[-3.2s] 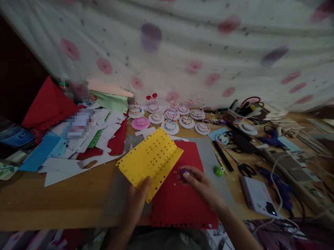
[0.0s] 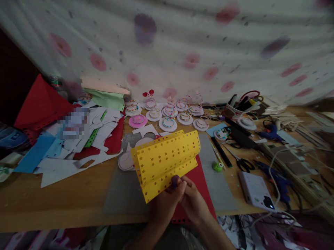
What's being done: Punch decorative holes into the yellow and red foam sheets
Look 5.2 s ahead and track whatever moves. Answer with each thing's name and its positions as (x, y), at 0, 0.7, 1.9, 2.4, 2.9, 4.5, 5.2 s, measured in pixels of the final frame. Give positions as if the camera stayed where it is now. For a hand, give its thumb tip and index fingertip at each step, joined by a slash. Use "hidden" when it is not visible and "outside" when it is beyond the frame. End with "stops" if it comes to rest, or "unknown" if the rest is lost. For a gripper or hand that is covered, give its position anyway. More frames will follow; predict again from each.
yellow perforated sheet: (166, 162) (161, 162) (159, 164) (157, 160) (152, 164) stops
small purple craft punch: (175, 181) (170, 180) (181, 177) (185, 175) (187, 173) (174, 182) (172, 182)
left hand: (181, 180)/(175, 175) (161, 168)/(155, 162) (162, 173)/(148, 168) (159, 172)/(169, 182) (138, 204)/(140, 211) (160, 178)/(159, 188) (162, 184)/(157, 184)
right hand: (178, 183)/(179, 182) (173, 179)/(172, 179) (184, 178)/(184, 173) unknown

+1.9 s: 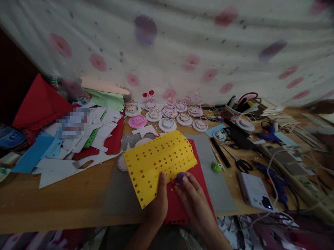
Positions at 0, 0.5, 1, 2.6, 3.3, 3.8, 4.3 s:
yellow perforated sheet: (159, 165) (157, 161) (152, 165) (151, 165) (153, 166) (159, 165) (162, 164)
small purple craft punch: (181, 178) (185, 176) (187, 174) (174, 183) (172, 183) (172, 183) (173, 185)
left hand: (162, 174)/(148, 168) (159, 173)/(169, 183) (138, 205)/(140, 212) (160, 179)/(159, 189) (162, 185)/(157, 185) (163, 180)/(162, 195) (163, 184)/(161, 187)

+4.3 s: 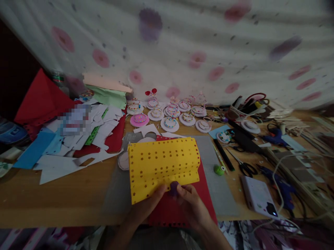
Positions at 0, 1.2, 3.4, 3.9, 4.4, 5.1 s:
yellow perforated sheet: (163, 165) (160, 161) (149, 166) (141, 172) (146, 176) (148, 173)
left hand: (163, 186)/(161, 188) (164, 172)/(161, 165) (155, 179)/(158, 195) (157, 185)/(152, 180) (163, 187)/(162, 205) (165, 185)/(163, 205)
right hand: (177, 186)/(174, 184) (175, 183)/(174, 182) (177, 175)/(183, 196) (167, 203)/(166, 189) (176, 189)/(175, 184) (178, 185)/(174, 186)

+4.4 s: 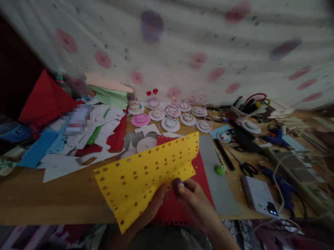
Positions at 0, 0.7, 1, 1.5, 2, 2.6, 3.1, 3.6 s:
yellow perforated sheet: (148, 175) (150, 172) (151, 172) (158, 164) (158, 163) (152, 165) (135, 167) (110, 169)
small purple craft punch: (177, 185) (175, 185) (176, 186) (174, 181) (174, 179) (170, 181) (176, 176) (178, 175)
left hand: (164, 185)/(163, 203) (166, 183)/(165, 203) (167, 183)/(166, 206) (186, 183)/(182, 180) (184, 178)/(179, 175) (160, 170)/(157, 165) unknown
right hand: (178, 187)/(176, 182) (179, 184)/(176, 184) (179, 184)/(175, 185) (177, 180)/(180, 186) (176, 177)/(181, 185) (172, 182)/(168, 177) (176, 179)/(174, 172) (177, 170)/(171, 170)

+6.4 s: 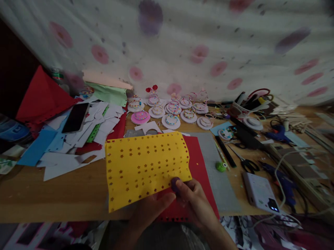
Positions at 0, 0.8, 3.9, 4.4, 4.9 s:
yellow perforated sheet: (148, 169) (152, 166) (142, 173) (145, 171) (142, 177)
left hand: (169, 191)/(161, 181) (181, 176)/(179, 179) (164, 180)/(164, 199) (171, 188)/(169, 180) (176, 181)/(175, 176)
right hand: (177, 181)/(178, 188) (175, 177)/(178, 186) (177, 184)/(173, 180) (177, 186)/(173, 180) (173, 183)/(170, 177)

